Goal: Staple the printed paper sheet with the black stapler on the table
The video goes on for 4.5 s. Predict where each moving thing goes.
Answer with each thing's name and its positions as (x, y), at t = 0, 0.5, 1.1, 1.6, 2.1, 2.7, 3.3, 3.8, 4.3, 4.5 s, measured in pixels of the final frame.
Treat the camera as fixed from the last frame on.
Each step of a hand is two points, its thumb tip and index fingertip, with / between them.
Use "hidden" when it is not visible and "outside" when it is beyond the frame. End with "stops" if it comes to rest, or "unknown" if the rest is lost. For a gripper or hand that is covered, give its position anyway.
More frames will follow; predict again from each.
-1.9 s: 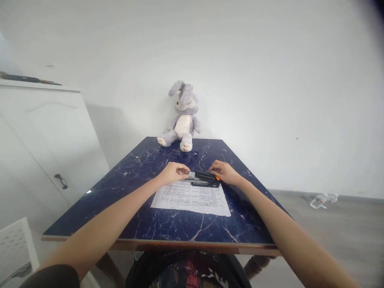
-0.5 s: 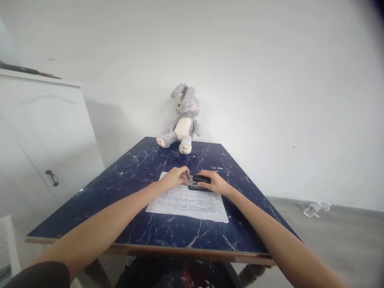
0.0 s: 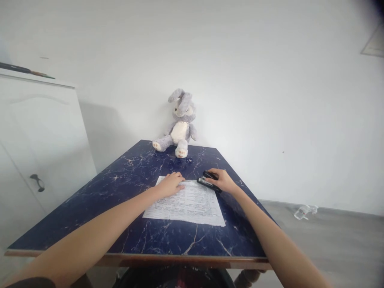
black stapler: (209, 181) (216, 185) (205, 189) (210, 185) (230, 187) (208, 192) (173, 185) (152, 182) (178, 196) (190, 197)
printed paper sheet: (186, 202) (178, 198) (178, 203) (181, 200) (184, 202) (196, 204) (163, 196) (143, 191) (166, 208) (179, 209)
left hand: (184, 187)/(186, 183) (176, 181)/(178, 181) (179, 179)/(180, 180) (177, 182)/(180, 182) (181, 185)/(183, 183) (174, 176)/(180, 178) (157, 163)/(162, 164) (127, 152)/(127, 152) unknown
right hand: (206, 179)/(206, 176) (212, 187)/(211, 184) (193, 192)/(192, 181) (208, 193)/(203, 186) (227, 190)/(225, 185) (202, 192)/(202, 187) unknown

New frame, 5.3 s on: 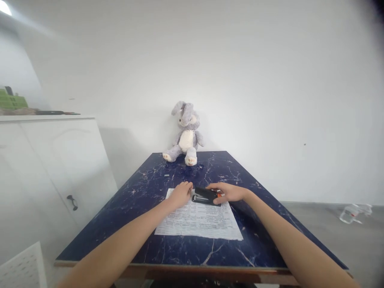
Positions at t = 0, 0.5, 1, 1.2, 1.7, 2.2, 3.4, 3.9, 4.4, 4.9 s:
black stapler: (207, 196) (207, 198) (202, 197) (199, 186) (207, 188) (208, 195) (208, 195) (205, 193) stops
strip of silver staples: hidden hidden hidden hidden (183, 173) (201, 180) hidden (189, 185) hidden hidden
left hand: (189, 192)/(192, 193) (183, 180)/(187, 185) (183, 177)/(187, 184) (185, 174)/(188, 178) (184, 172)/(185, 179) (202, 184)/(201, 184) (177, 179)/(180, 179) (193, 184)/(195, 183) (192, 184)/(198, 183) (196, 192)/(200, 188)
right hand: (215, 202)/(206, 194) (217, 197)/(206, 189) (205, 204)/(196, 193) (208, 189)/(197, 183) (208, 191)/(204, 187) (206, 186)/(202, 182) (211, 182)/(209, 180) (206, 198)/(204, 193) stops

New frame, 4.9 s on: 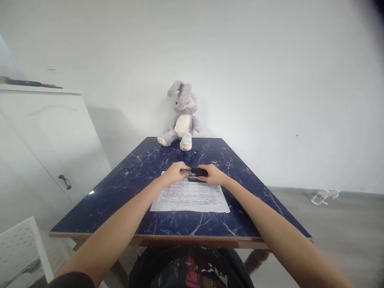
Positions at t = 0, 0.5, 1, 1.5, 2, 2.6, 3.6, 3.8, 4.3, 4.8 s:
strip of silver staples: hidden hidden (182, 173) (183, 174) (191, 173) (185, 173) stops
left hand: (189, 174)/(192, 171) (189, 178)/(191, 174) (184, 181)/(189, 174) (188, 184)/(190, 178) (191, 173)/(191, 172) (191, 177)/(193, 177) (190, 174)/(193, 176) (190, 175)/(193, 176) (190, 176)/(193, 177) (186, 177)/(192, 179)

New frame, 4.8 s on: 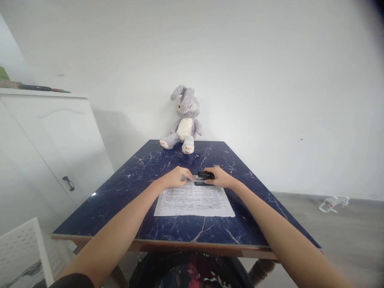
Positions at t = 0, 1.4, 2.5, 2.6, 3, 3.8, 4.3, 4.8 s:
black stapler: (205, 178) (226, 181) (217, 182) (217, 182) (192, 177) (187, 186) (187, 186) (203, 184)
printed paper sheet: (194, 198) (209, 196) (212, 193) (212, 193) (185, 186) (198, 194) stops
left hand: (188, 181)/(194, 183) (179, 170)/(184, 171) (193, 175)/(193, 175) (186, 165)/(187, 169) (119, 153)/(120, 164) (127, 151)/(126, 162) (173, 154)/(181, 159) (177, 156)/(190, 163)
right hand: (204, 182)/(204, 178) (224, 171)/(221, 168) (216, 169)/(214, 169) (215, 173)/(212, 166) (191, 169)/(190, 163) (186, 176)/(184, 168) (205, 174)/(202, 160) (216, 184)/(199, 173)

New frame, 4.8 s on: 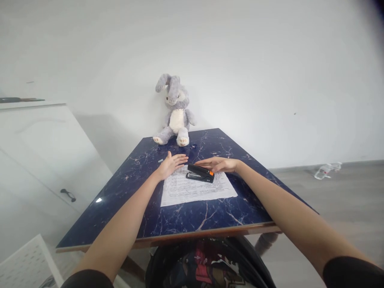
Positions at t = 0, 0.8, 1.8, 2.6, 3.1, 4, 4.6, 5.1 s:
black stapler: (201, 174) (201, 173) (201, 173) (201, 172) (201, 173) (200, 173) (198, 162) (191, 165)
right hand: (213, 172)/(196, 163) (213, 174)/(196, 166) (213, 174)/(196, 166) (213, 174)/(196, 166) (213, 174)/(196, 166) (203, 178)/(192, 169) (206, 165)/(190, 158) (198, 166)/(186, 162)

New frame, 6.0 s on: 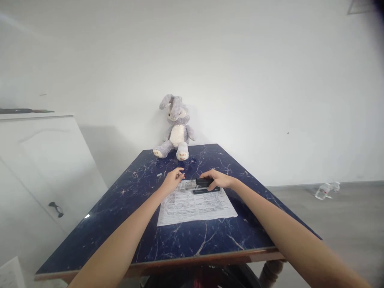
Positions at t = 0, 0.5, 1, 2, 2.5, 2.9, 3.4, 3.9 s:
strip of silver staples: hidden (186, 181) (196, 172) (165, 171) (167, 170) (183, 175) (189, 180) (191, 179)
left hand: (185, 174)/(186, 171) (193, 183)/(193, 182) (197, 174)/(193, 174) (162, 175)/(166, 175) (169, 172)/(171, 169) (190, 178)/(189, 174) (195, 183)/(195, 179) (195, 182)/(195, 179)
right hand: (209, 189)/(201, 184) (208, 187)/(202, 184) (198, 174)/(194, 169) (222, 169)/(219, 166) stops

